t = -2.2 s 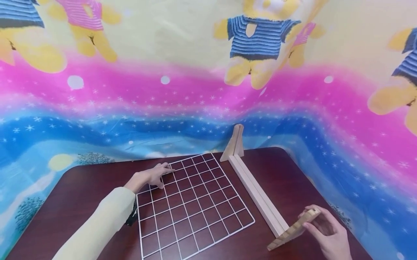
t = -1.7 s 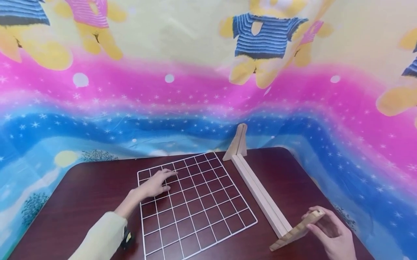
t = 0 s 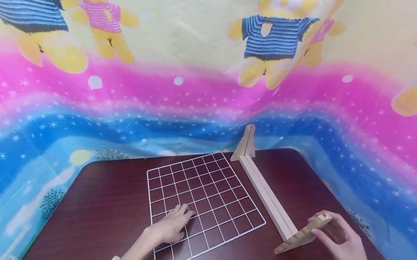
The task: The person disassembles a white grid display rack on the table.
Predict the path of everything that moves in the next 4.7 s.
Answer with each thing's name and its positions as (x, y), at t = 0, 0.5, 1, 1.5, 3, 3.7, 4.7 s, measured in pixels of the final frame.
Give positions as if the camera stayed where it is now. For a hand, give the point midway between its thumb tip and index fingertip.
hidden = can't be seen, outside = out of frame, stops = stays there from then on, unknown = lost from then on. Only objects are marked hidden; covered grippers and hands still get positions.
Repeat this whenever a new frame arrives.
left hand: (190, 225) (191, 226) (191, 230) (190, 228) (182, 223) (178, 221) (177, 222)
right hand: (317, 224) (317, 224) (317, 224) (317, 223) (307, 226) stops

